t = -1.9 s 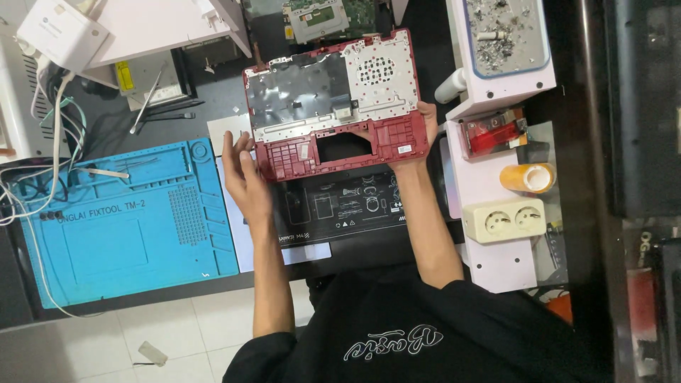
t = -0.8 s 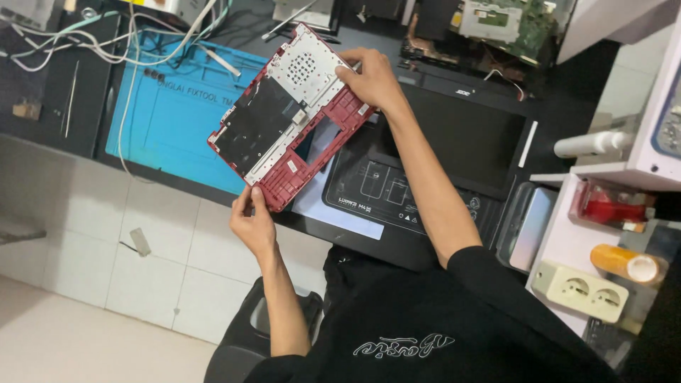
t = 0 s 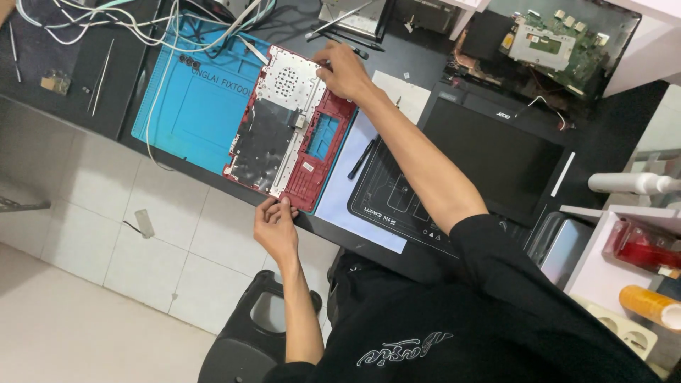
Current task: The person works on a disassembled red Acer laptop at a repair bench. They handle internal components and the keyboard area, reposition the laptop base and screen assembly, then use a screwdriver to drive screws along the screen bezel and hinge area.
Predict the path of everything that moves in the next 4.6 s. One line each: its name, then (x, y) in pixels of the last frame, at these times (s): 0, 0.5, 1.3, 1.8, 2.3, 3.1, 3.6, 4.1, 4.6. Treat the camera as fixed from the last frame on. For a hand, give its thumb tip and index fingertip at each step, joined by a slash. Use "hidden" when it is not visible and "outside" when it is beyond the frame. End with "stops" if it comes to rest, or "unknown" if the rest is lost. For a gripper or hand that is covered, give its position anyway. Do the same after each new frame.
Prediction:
red laptop palmrest with keyboard backplate: (292, 129) (298, 133) (327, 140) stops
black Acer laptop screen assembly: (486, 157) (486, 157) (520, 170) (524, 174) (493, 159) (470, 176) (515, 162) (493, 167) (511, 176)
left hand: (286, 198)/(277, 196) (284, 202)/(278, 206) (462, 159)/(459, 137) (460, 152)/(457, 131) (440, 87)/(437, 76) (549, 191)/(579, 168) (429, 159)/(431, 149) (411, 158)/(417, 156) (442, 155)/(434, 142)
right hand: (317, 72)/(314, 62) (347, 85)/(344, 67) (561, 192)/(602, 179) (559, 194)/(605, 184) (555, 196)/(555, 188) (486, 213)/(475, 212) (507, 214)/(498, 211) (570, 248)/(550, 221) (538, 227)/(573, 212)

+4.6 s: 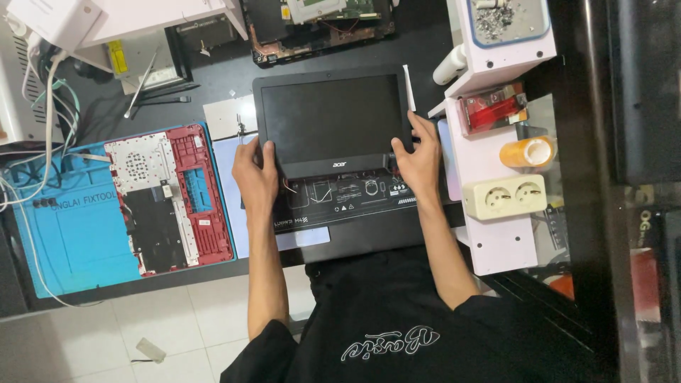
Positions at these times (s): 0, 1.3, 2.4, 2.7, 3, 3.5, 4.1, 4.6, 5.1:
left hand: (269, 142)/(259, 134) (237, 156)/(233, 160) (333, 161)/(329, 146) (335, 158)/(328, 147) (335, 157)/(328, 142) (337, 161)/(327, 139) (336, 160)/(322, 139) (338, 169)/(333, 144) (335, 172)/(334, 150)
right hand: (395, 142)/(410, 111) (341, 177)/(335, 144) (342, 169)/(338, 150) (343, 170)/(338, 150) (344, 168)/(339, 146) (347, 171)/(344, 148) (347, 172)/(342, 144) (351, 168)/(342, 144) (352, 170)/(347, 145)

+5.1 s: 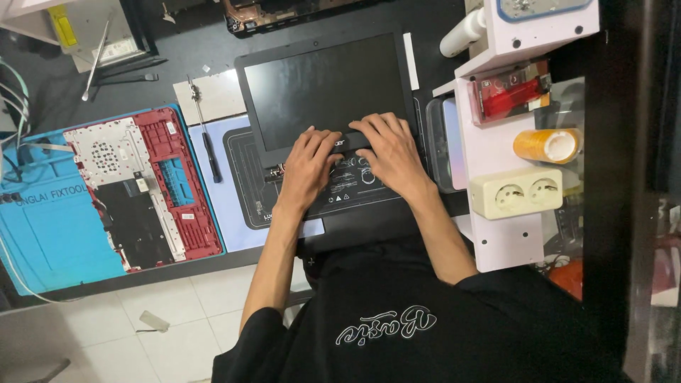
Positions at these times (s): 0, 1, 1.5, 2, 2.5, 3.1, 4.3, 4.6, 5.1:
left hand: (340, 157)/(338, 132) (336, 156)/(343, 134) (345, 155)/(347, 121) (342, 151)/(347, 113) (334, 158)/(347, 107) (363, 156)/(361, 122) (377, 147)/(378, 111) (373, 146)/(378, 105) (369, 147)/(377, 104)
right hand: (360, 153)/(352, 124) (358, 154)/(356, 130) (355, 156)/(353, 130) (355, 149)/(354, 116) (357, 151)/(356, 118) (389, 146)/(407, 116) (383, 154)/(389, 121) (385, 156)/(390, 119) (382, 151)/(387, 110)

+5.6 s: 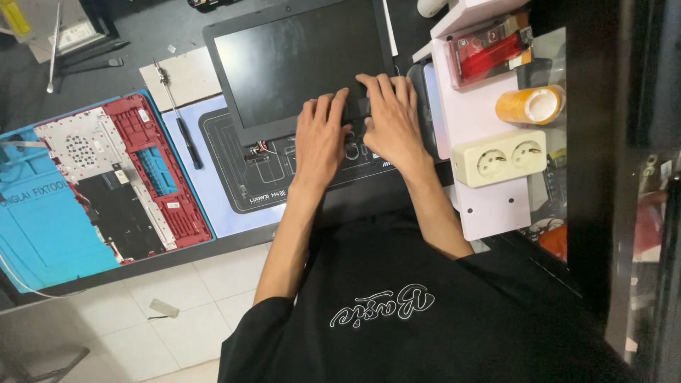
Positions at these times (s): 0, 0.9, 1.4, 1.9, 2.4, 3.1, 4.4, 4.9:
left hand: (347, 128)/(344, 89) (317, 131)/(313, 95) (301, 139)/(298, 109) (252, 162)/(249, 149) (249, 160)/(246, 149) (274, 136)/(263, 111) stops
right hand: (370, 122)/(361, 78) (347, 127)/(330, 88) (344, 128)/(334, 89) (287, 146)/(277, 115) (288, 134)/(277, 116) (294, 137)/(273, 89) (292, 134)/(281, 78) (312, 134)/(297, 78)

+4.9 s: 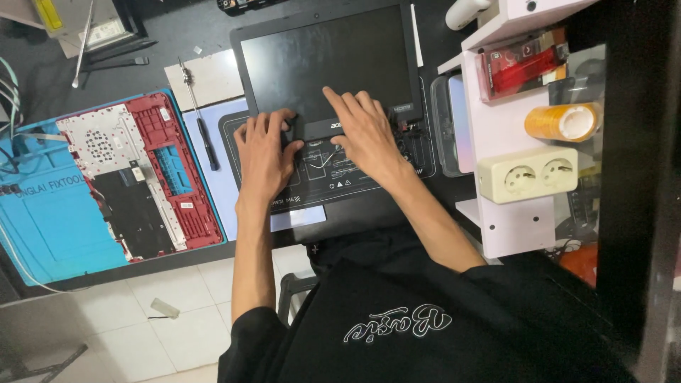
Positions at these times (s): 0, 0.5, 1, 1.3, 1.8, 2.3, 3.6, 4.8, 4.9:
left hand: (299, 144)/(292, 115) (296, 147)/(291, 112) (296, 149)/(296, 107) (296, 150)/(294, 108) (297, 151)/(295, 109) (297, 149)/(294, 110) (298, 149)/(295, 111) (346, 138)/(353, 98) (345, 137)/(352, 95)
right hand: (336, 142)/(327, 86) (334, 142)/(329, 81) (333, 146)/(332, 80) (333, 147)/(331, 82) (336, 147)/(334, 85) (345, 143)/(340, 83) (365, 142)/(377, 80) (397, 138)/(424, 86) (396, 139)/(420, 85)

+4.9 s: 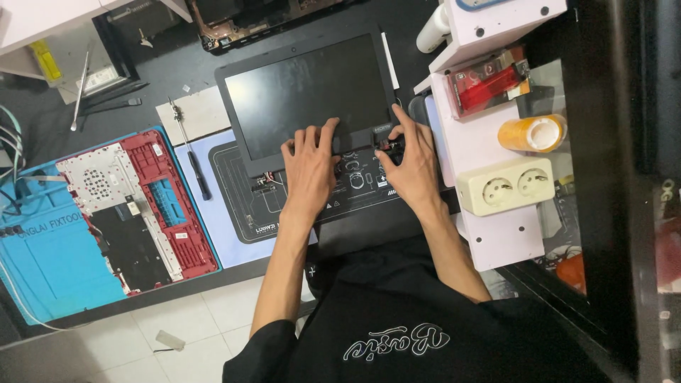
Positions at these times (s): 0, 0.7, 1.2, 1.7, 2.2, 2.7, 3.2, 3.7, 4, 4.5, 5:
left hand: (332, 158)/(334, 118) (329, 162)/(331, 119) (329, 163)/(331, 117) (294, 132)/(286, 112) (282, 55)/(275, 42) (283, 61)/(280, 35) (290, 59)/(279, 33) (284, 60)/(279, 37) stops
right hand: (380, 155)/(397, 104) (376, 152)/(375, 100) (369, 155)/(347, 108) (340, 157)/(328, 120) (289, 117)/(292, 81) (287, 116)/(293, 81) (286, 116)/(294, 76) (286, 111)/(294, 73) stops

